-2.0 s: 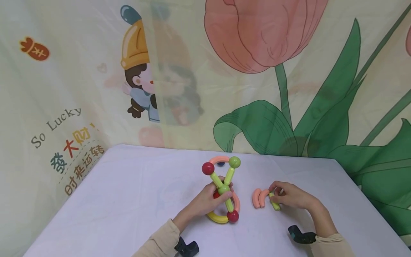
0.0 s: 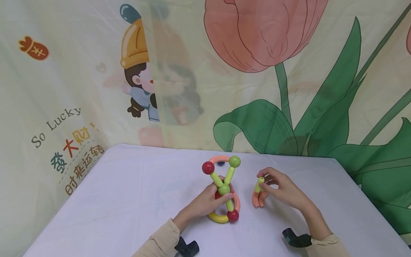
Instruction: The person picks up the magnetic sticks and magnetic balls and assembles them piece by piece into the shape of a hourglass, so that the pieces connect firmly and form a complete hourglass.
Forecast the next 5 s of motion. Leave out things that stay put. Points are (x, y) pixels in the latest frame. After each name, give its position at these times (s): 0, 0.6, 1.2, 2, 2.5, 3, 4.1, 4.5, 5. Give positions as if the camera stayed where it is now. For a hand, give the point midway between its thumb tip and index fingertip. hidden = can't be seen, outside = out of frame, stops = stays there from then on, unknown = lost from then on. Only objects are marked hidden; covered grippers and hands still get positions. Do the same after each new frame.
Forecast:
light green straight magnetic stick: (259, 185) (252, 183) (246, 180) (233, 180) stops
left hand: (231, 192) (233, 192) (228, 189) (228, 186) (230, 184) stops
right hand: (258, 182) (251, 182) (245, 180) (233, 180) (231, 181) (229, 179) (244, 170) (239, 170) (230, 166)

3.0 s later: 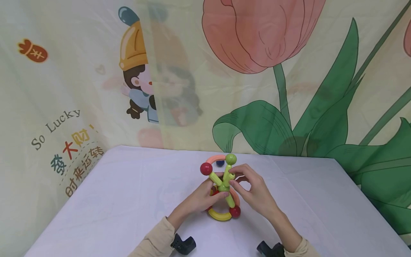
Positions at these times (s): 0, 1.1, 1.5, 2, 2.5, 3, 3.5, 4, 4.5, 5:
blue magnetic ball: (220, 163) (220, 163) (220, 163) (220, 163) (220, 163) (220, 163) (220, 163) (222, 163) (227, 162) (237, 162)
right hand: (228, 180) (243, 171) (238, 171) (229, 166) (227, 165) (224, 163) (219, 164) (220, 165) (225, 162) (235, 162)

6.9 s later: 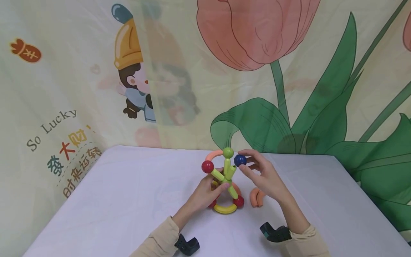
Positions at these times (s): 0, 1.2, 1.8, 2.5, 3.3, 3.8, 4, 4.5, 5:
pink curved magnetic stick: (253, 197) (253, 197) (253, 197) (253, 197) (252, 195) (251, 192) (249, 190) (245, 177) (244, 169)
right hand: (239, 162) (233, 165) (233, 165) (243, 181) (250, 195) (249, 193) (248, 192) (244, 179) (243, 170)

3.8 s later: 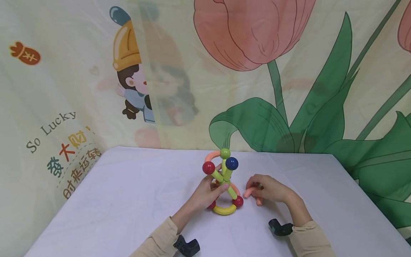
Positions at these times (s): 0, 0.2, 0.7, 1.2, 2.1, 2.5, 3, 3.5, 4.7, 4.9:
pink curved magnetic stick: (249, 191) (248, 189) (244, 176) (243, 168) (240, 161) (239, 160) (239, 160) (238, 159) (234, 158) (234, 159)
right hand: (248, 193) (246, 191) (243, 178) (241, 169) (240, 165) (240, 164) (240, 162) (242, 160) (237, 161) (238, 162)

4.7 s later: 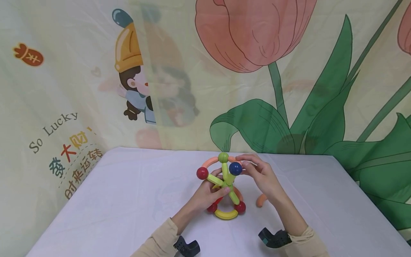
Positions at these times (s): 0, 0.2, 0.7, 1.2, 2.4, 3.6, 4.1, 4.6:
blue magnetic ball: (235, 168) (238, 169) (244, 171) (247, 172) (243, 167) (243, 168) (242, 168) (240, 165)
pink curved magnetic stick: (261, 199) (261, 199) (261, 199) (261, 199) (261, 199) (261, 199) (257, 190) (254, 181)
left hand: (228, 178) (227, 177) (227, 176) (227, 176) (223, 174) stops
right hand: (238, 162) (239, 163) (243, 163) (245, 163) (249, 182) (256, 200) (255, 192) (251, 184)

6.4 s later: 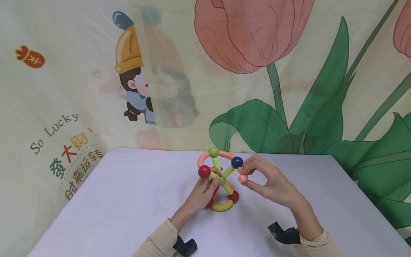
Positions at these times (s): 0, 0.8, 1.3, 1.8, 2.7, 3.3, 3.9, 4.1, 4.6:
pink curved magnetic stick: (243, 176) (238, 177) (231, 179) (226, 178) (223, 178) stops
right hand: (242, 181) (236, 182) (227, 182) (224, 182) stops

